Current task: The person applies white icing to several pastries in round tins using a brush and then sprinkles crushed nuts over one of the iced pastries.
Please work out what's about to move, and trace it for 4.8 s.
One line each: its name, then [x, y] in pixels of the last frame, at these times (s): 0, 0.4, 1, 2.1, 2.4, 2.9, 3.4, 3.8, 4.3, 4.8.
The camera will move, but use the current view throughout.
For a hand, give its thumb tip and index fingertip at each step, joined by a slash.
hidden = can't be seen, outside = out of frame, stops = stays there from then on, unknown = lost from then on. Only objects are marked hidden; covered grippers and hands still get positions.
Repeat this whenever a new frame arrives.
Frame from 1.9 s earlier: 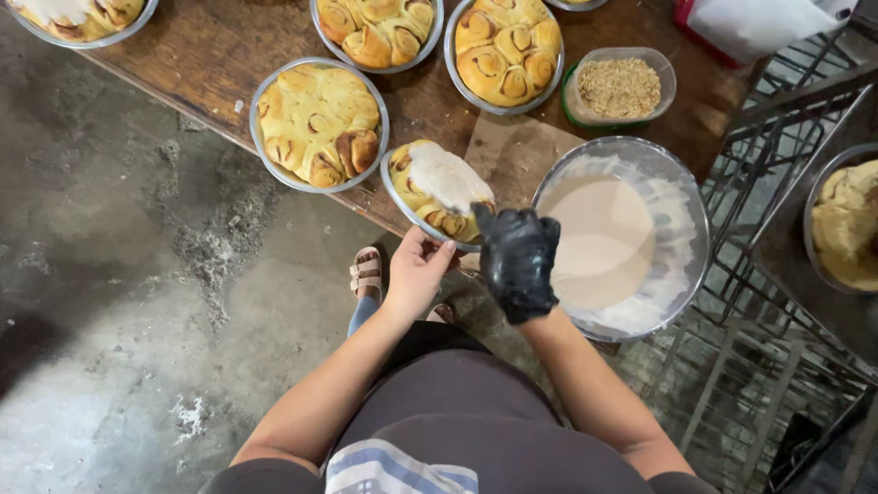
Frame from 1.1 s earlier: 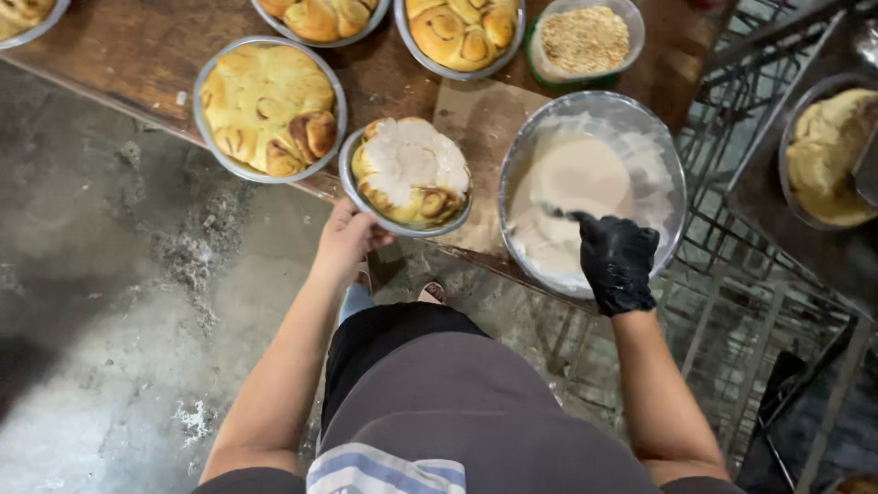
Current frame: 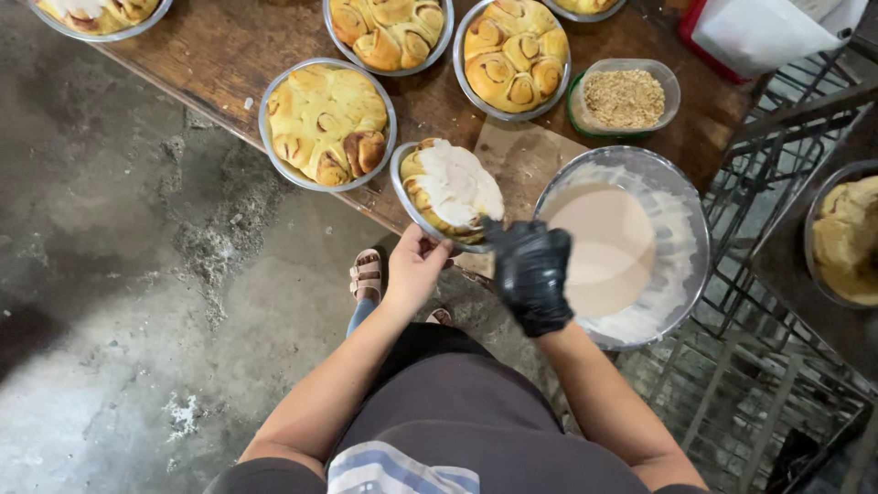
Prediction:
round tin of cinnamon rolls: [447, 193] [441, 197] [444, 198] [445, 202] [450, 204] [448, 203] [441, 204] [437, 193] [441, 196] [427, 186]
metal icing spoon: [486, 224] [491, 223] [502, 211] [497, 217] [499, 214] [498, 223] [493, 229] [590, 246] [558, 248] [544, 196]
left hand: [446, 242]/[444, 234] [438, 237]/[436, 230] [422, 236]/[420, 225] [434, 251]/[432, 243] [444, 253]/[440, 246] [447, 251]/[443, 248] [427, 253]/[427, 242] [390, 232]/[385, 217] [413, 244]/[413, 238] [398, 241]/[396, 228]
right hand: [502, 254]/[490, 220] [518, 245]/[505, 222] [530, 241]/[508, 201] [509, 237]/[494, 205] [517, 227]/[503, 212] [520, 262]/[503, 226] [518, 261]/[495, 235] [610, 267]/[603, 263] [582, 277]/[574, 258] [586, 236]/[569, 224]

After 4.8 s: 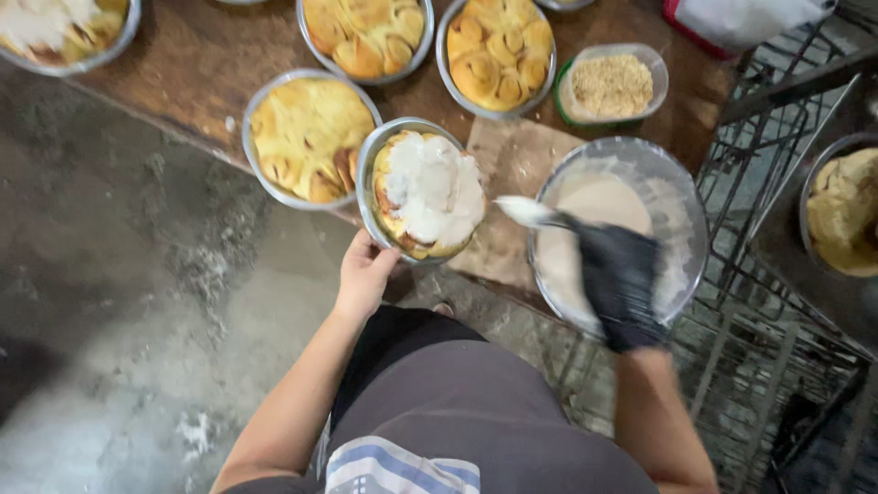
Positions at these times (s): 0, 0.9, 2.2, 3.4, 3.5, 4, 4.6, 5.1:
round tin of cinnamon rolls: [421, 191] [418, 162] [400, 48] [330, 35] [330, 30] [345, 27] [353, 9] outside
metal icing spoon: [546, 217] hidden [607, 251] stops
left hand: [395, 249]/[393, 236] [366, 210]/[371, 185] [356, 119]/[358, 102] [296, 112]/[297, 88] [296, 109]/[296, 83] [306, 110]/[302, 84] [312, 66]/[315, 48] outside
right hand: [588, 238]/[570, 226] [618, 121]/[612, 108] outside outside [334, 5]/outside outside outside [508, 95]/[509, 87]

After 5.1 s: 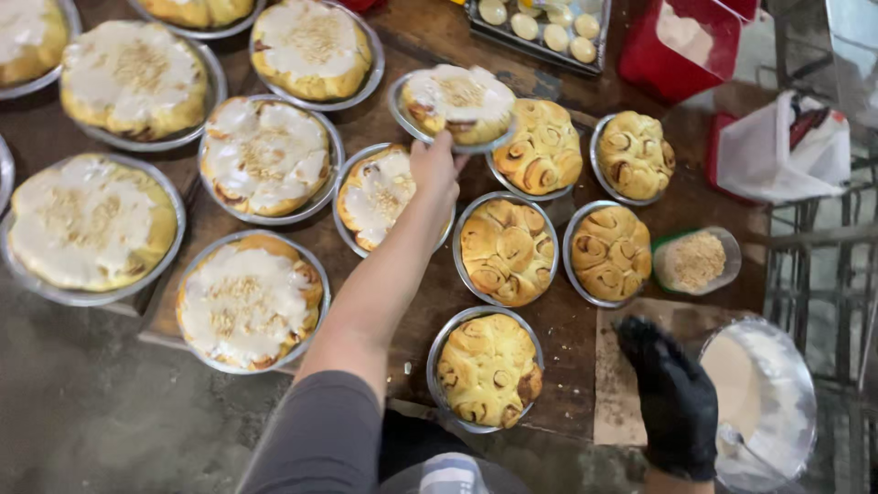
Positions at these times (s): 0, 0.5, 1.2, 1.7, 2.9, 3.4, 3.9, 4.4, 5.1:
round tin of cinnamon rolls: [451, 108] [439, 91] [481, 141] [481, 141] [481, 141] [481, 141] [481, 141] [481, 141] hidden
round tin of cinnamon rolls with a dark browned roll: [486, 369] [486, 369] [486, 369] [486, 369] [486, 369] [487, 366] [622, 381] [658, 393] [658, 393]
metal icing spoon: [752, 454] [752, 454] [752, 454] [752, 454] [752, 454] [752, 454] [758, 434] [761, 441] [765, 433]
large metal bowl of icing: [748, 403] [748, 403] [748, 403] [748, 403] [748, 403] [748, 403] [748, 403] [748, 403] [860, 436]
left hand: [447, 131]/[441, 130] [440, 123]/[436, 126] [608, 399]/[617, 367] [532, 405]/[532, 388] [396, 348]/[389, 347] [438, 399]/[433, 387] [544, 394]/[538, 383] [569, 441]/[564, 429] [674, 437]/[655, 400]
right hand: [665, 353]/[647, 328] [664, 420]/[644, 398] [749, 455]/[720, 424] [779, 466]/[747, 438] [725, 353]/[709, 333] [787, 400]/[768, 380] [743, 437]/[752, 436] [769, 437]/[753, 432] [770, 432]/[748, 416]

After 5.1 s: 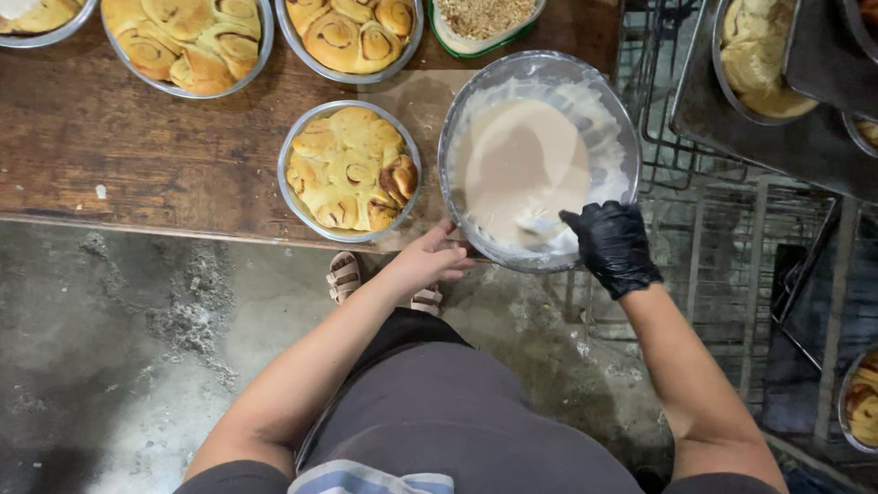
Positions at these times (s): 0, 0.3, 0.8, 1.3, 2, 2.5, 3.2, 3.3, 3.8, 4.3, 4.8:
round tin of cinnamon rolls with a dark browned roll: [350, 172] [350, 172] [350, 172] [351, 167] [317, 196] [344, 204] [347, 191] [342, 192] [331, 198] [321, 190] [340, 198]
metal icing spoon: [553, 224] [546, 218] [523, 213] [344, 150] [291, 207] [348, 215] [492, 206] [467, 205] [332, 176] [325, 166] [338, 177]
large metal bowl of icing: [539, 161] [545, 150] [547, 136] [541, 149] stops
left hand: [460, 252]/[458, 220] [485, 242]/[481, 207] [475, 232]/[464, 194] [368, 229]/[371, 227] [309, 239]/[312, 230] [295, 204]/[296, 199] [345, 259]/[348, 250] [349, 259]/[357, 248] [339, 257]/[337, 240] [323, 239]/[326, 220] [312, 219]/[318, 208]
right hand: [580, 228]/[561, 216] [579, 233]/[558, 216] [546, 221]/[536, 217] [418, 160]/[394, 142] [402, 216]/[358, 187] [426, 237]/[391, 208] [523, 216]/[513, 204] [505, 215]/[493, 199] [410, 191]/[386, 167] [420, 181]/[392, 166] [421, 187]/[391, 167]

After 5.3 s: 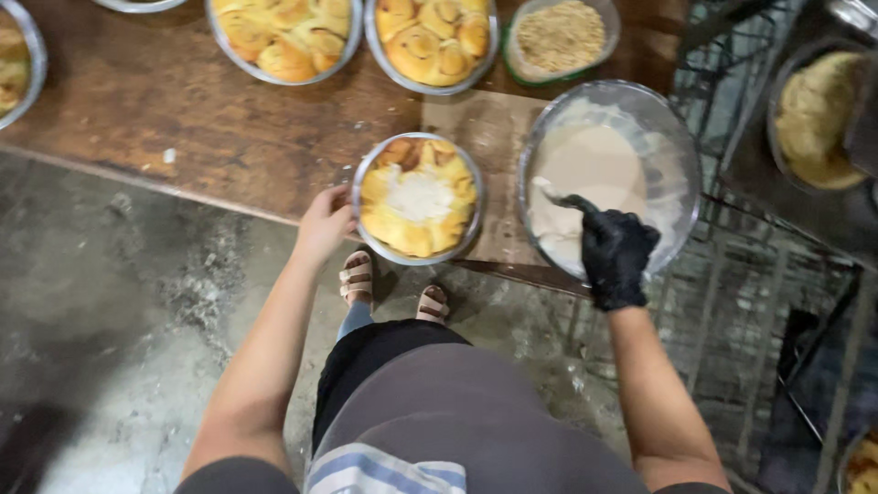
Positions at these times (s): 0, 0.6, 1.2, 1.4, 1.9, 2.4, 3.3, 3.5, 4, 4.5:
round tin of cinnamon rolls with a dark browned roll: [417, 198] [416, 198] [423, 195] [423, 195] [420, 202] [434, 190] [421, 196] [425, 207] [417, 188] [426, 207]
metal icing spoon: [556, 196] [518, 221] [452, 209] [478, 195] [565, 215] [497, 210] [469, 211] [538, 217] [523, 225] [474, 197]
left hand: [348, 207]/[349, 188] [400, 249]/[397, 236] [424, 245]/[419, 225] [421, 244]/[417, 228] [374, 232]/[374, 222] [414, 244]/[412, 233] [409, 237]/[408, 220] [385, 232]/[386, 226] [394, 244]/[394, 232] [410, 257]/[410, 235]
right hand: [582, 223]/[580, 225] [541, 244]/[534, 228] [486, 242]/[466, 210] [506, 227]/[487, 199] [589, 241]/[581, 227] [525, 232]/[512, 213] [505, 244]/[478, 207] [571, 247]/[561, 238] [540, 241]/[531, 224] [496, 216]/[475, 197]

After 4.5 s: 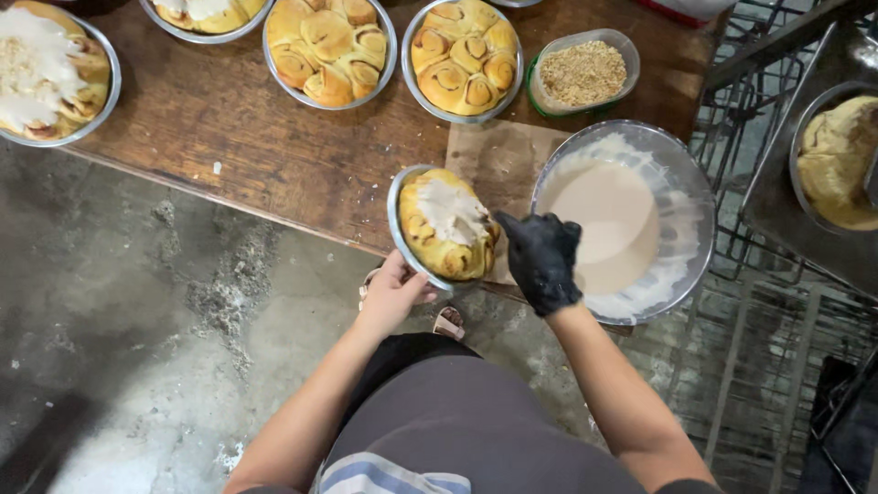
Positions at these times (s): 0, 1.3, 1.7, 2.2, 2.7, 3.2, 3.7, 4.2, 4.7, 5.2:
round tin of cinnamon rolls with a dark browned roll: [443, 226] [445, 215] [444, 224] [445, 220] [447, 211] [445, 218] [432, 219] [433, 221] [433, 215] [430, 204]
metal icing spoon: [488, 218] [486, 220] [473, 222] [485, 237] [574, 273] [473, 226] [453, 229] [490, 225] [571, 241] [564, 264]
left hand: [425, 273]/[426, 252] [428, 262]/[427, 250] [431, 262]/[429, 254] [428, 259]/[430, 244] [414, 267]/[415, 261] [429, 256]/[429, 246] [428, 261]/[428, 249] [419, 263]/[418, 251] [399, 256]/[402, 246] [412, 262]/[414, 251]
right hand: [509, 238]/[490, 218] [504, 247]/[497, 219] [495, 242]/[476, 217] [519, 265]/[495, 234] [598, 281]/[589, 277] [502, 252]/[484, 222] [486, 265]/[462, 228] [521, 245]/[498, 211] [597, 264]/[584, 243] [584, 278]/[574, 263]

